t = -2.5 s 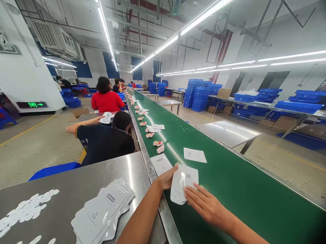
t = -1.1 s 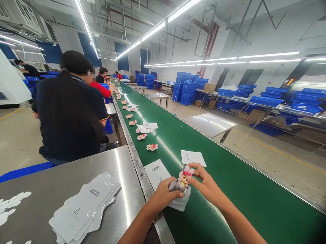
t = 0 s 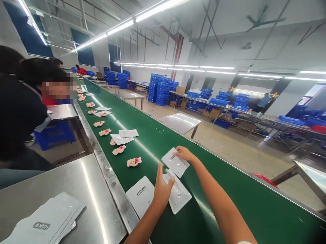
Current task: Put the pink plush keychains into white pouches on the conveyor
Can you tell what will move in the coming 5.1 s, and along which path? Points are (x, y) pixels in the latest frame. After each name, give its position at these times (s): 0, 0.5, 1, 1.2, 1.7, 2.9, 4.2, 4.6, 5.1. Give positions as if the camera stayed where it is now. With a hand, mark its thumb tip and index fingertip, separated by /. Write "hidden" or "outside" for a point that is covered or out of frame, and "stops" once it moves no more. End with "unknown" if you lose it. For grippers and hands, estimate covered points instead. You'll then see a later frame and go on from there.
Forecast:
white pouch: (177, 193) (184, 224) (184, 224) (184, 224) (184, 224) hidden hidden hidden hidden
white pouch: (176, 162) (141, 186) (132, 189) (142, 193) (153, 203) outside stops
white pouch: (142, 195) (142, 195) (142, 195) (142, 195) (142, 195) (166, 231) (172, 229) (185, 232) outside
white pouch: (121, 140) (121, 140) (121, 140) (121, 140) (121, 140) (121, 140) (121, 140) (168, 181) outside
pink plush keychain: (134, 162) (134, 162) (140, 169) (148, 168) (165, 190) hidden hidden hidden hidden
left hand: (173, 176)/(162, 164) (139, 182)/(145, 172) (139, 192)/(140, 189) (149, 198)/(145, 194) (159, 209)/(155, 203) (162, 226)/(173, 211) (179, 233)/(176, 225) (186, 220)/(181, 207) outside/(168, 210)
right hand: (175, 152)/(177, 153) (145, 170)/(149, 169) (140, 169)/(143, 167) (149, 169)/(150, 162) (164, 193)/(167, 185) (173, 205)/(170, 201) (175, 195)/(171, 208) (171, 187)/(173, 189) outside

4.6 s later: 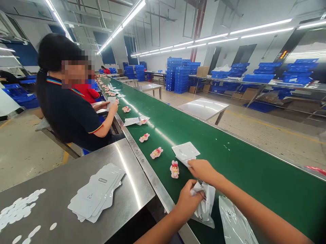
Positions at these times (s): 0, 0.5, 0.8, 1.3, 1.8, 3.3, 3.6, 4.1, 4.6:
white pouch: (204, 203) (217, 221) stops
white pouch: (186, 161) (189, 219) (182, 213) (189, 199) (204, 211) (244, 229) stops
white pouch: (186, 150) (186, 150) (186, 150) (186, 150) (216, 173) (290, 229) outside outside outside
pink plush keychain: (175, 169) (175, 169) (186, 180) (201, 177) hidden hidden hidden hidden hidden
pink plush keychain: (156, 153) (156, 153) (156, 153) (156, 153) (156, 153) (156, 153) (156, 153) outside outside
left hand: (204, 194)/(200, 184) (180, 229)/(187, 181) (179, 203)/(184, 203) (193, 209)/(188, 203) (208, 208)/(208, 209) (211, 224)/(213, 205) outside/(220, 218) (192, 237)/(194, 235) outside
right hand: (190, 168)/(192, 169) (206, 213)/(216, 224) (191, 183)/(191, 186) (204, 169)/(205, 174) (211, 179)/(206, 177) (283, 210)/(291, 215) outside (217, 216)/(221, 227) (216, 237)/(219, 239)

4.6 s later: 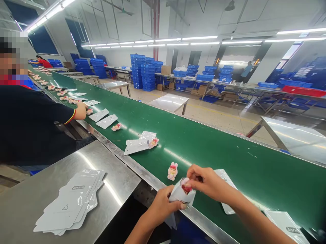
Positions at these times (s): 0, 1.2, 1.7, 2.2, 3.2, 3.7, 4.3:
white pouch: (182, 195) (182, 146) stops
white pouch: (148, 138) (162, 144) (160, 134) (155, 149) (166, 158) (165, 160) (168, 169)
pink plush keychain: (173, 171) hidden (193, 149) (186, 147) (166, 143) (170, 149) (168, 155)
left hand: (187, 206)/(184, 197) (166, 147)/(166, 140) (152, 127)/(151, 129) (152, 146)/(147, 127) (170, 163)/(165, 162) (168, 164)/(164, 161) (170, 169)/(169, 165)

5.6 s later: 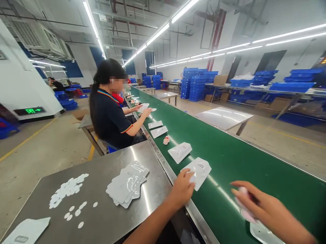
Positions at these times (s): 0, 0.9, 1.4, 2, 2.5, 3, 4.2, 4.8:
white pouch: (133, 180) (131, 179) (134, 176) (160, 170) (165, 177) (195, 165) (200, 201) (200, 201)
white pouch: hidden hidden hidden (129, 178) (129, 178) (129, 184) (143, 179) (153, 182)
pink plush keychain: (248, 211) (159, 168) (155, 169) (155, 169) (155, 169) (155, 169) (161, 163) (162, 170)
pink plush keychain: (242, 197) (156, 177) (154, 175) (152, 171) stops
pink plush keychain: (167, 140) (167, 140) (167, 140) (168, 150) hidden hidden hidden hidden
left hand: (193, 183)/(196, 172) (124, 167)/(126, 166) (141, 168)/(145, 160) (167, 174)/(167, 173) (176, 182)/(175, 178) (131, 167)/(127, 165) (152, 181)/(154, 176) (160, 188)/(159, 181)
right hand: (238, 194)/(234, 189) (139, 162)/(140, 160) (140, 163)/(141, 166) (171, 144)/(175, 149) (168, 177)/(171, 182) (197, 152)/(202, 152) (159, 157)/(163, 161) (168, 159)/(174, 167)

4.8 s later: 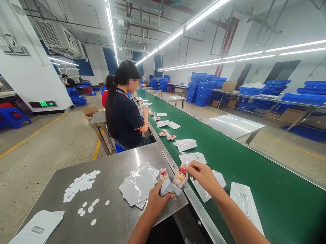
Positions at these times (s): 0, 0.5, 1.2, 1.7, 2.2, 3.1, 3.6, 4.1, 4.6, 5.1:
white pouch: (171, 188) (172, 189) (172, 193) (180, 192) (207, 172) (229, 186) (229, 186) (229, 186) hidden hidden
white pouch: hidden hidden (140, 182) (140, 182) (142, 182) (171, 181) (182, 186) (201, 192) (224, 182) (240, 204)
white pouch: (174, 125) (174, 125) (174, 125) (174, 125) (174, 125) (174, 125) (174, 125) (174, 125) (202, 149) (204, 152)
pink plush keychain: (181, 176) (185, 179) (182, 175) (184, 187) hidden hidden hidden hidden hidden hidden
pink plush keychain: (171, 137) (171, 137) (171, 137) (171, 137) (171, 137) (187, 152) (195, 161) hidden hidden hidden
left hand: (173, 193)/(171, 186) (173, 198)/(171, 187) (176, 196)/(176, 190) (187, 207)/(186, 192) (141, 170)/(136, 166) (168, 175)/(171, 175) (186, 191)/(185, 188) (205, 199)/(203, 197) (228, 189)/(214, 168) (207, 154)/(209, 158)
right hand: (186, 165)/(191, 174) (189, 169)/(194, 178) (191, 166)/(191, 172) (186, 193)/(181, 196) (212, 166)/(219, 168) (183, 158)/(184, 162) (198, 155)/(196, 159) (201, 177)/(191, 180) (198, 155)/(201, 155) (206, 165)/(205, 165)

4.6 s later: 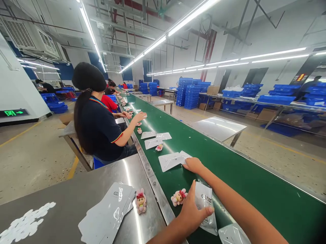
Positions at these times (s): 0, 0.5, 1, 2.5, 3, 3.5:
white pouch: (205, 207) outside outside outside hidden hidden
white pouch: (185, 159) (183, 168) (166, 204) (198, 200) stops
white pouch: (164, 136) (164, 136) (164, 136) (164, 136) (164, 146) (166, 164)
pink plush keychain: (179, 197) (179, 197) (191, 229) hidden hidden hidden
left hand: (212, 210)/(197, 182) (187, 168)/(190, 172) (161, 188)/(165, 187) unknown
right hand: (183, 165)/(187, 164) (187, 181)/(187, 181) (190, 207)/(193, 211) (195, 160)/(195, 159) unknown

